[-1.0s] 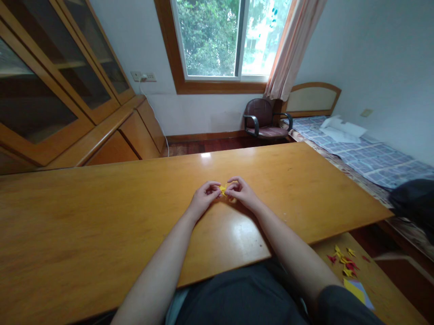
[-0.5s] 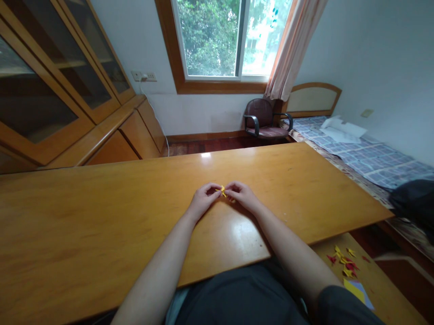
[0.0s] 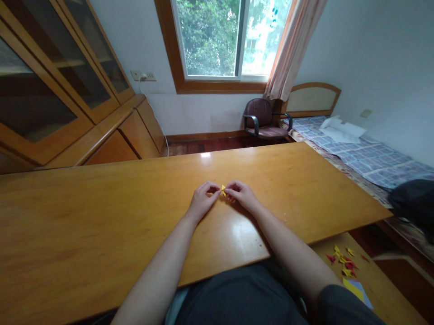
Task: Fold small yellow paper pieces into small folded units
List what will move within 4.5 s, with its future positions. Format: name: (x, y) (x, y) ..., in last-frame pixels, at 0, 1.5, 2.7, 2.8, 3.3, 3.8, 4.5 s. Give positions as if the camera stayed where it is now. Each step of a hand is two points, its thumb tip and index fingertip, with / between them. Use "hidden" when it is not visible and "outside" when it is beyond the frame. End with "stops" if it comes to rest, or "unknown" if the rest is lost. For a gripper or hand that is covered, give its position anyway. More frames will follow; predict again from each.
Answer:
right hand: (225, 191)/(227, 191) (225, 192)/(224, 183) (225, 191)/(226, 190) (225, 191)/(226, 190) (225, 191)/(225, 188) (225, 192)/(226, 181) (226, 190)/(226, 184)

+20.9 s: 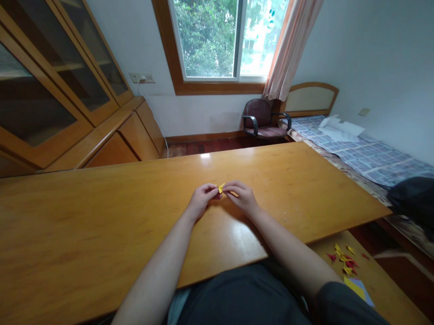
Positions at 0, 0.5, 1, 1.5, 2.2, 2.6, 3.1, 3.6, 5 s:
small yellow folded paper crane: (221, 188) (220, 185) (201, 175) (193, 173) (219, 183) (220, 184) (220, 184) (219, 182) (225, 179)
left hand: (220, 190)/(219, 190) (217, 188)/(217, 187) (199, 178)/(199, 176) (192, 177)/(191, 176) (216, 187)/(216, 185) stops
right hand: (226, 192)/(222, 192) (226, 191)/(223, 189) (227, 188)/(226, 187) (225, 189)/(225, 191) (222, 188)/(220, 187) (224, 187)/(221, 187) (223, 187)/(222, 188) (222, 186)/(221, 187) (229, 182)/(228, 185)

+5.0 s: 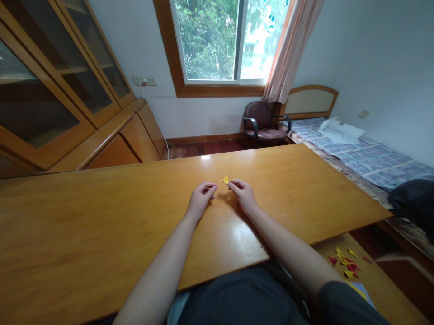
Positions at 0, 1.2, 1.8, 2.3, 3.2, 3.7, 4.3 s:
small yellow folded paper crane: (226, 181) (220, 187) (221, 187) stops
right hand: (229, 184)/(228, 187) (225, 189)/(225, 188) (229, 190)/(225, 190) (227, 191)/(223, 191) (222, 193)/(222, 191) (223, 190)/(224, 194) (224, 190)/(225, 194)

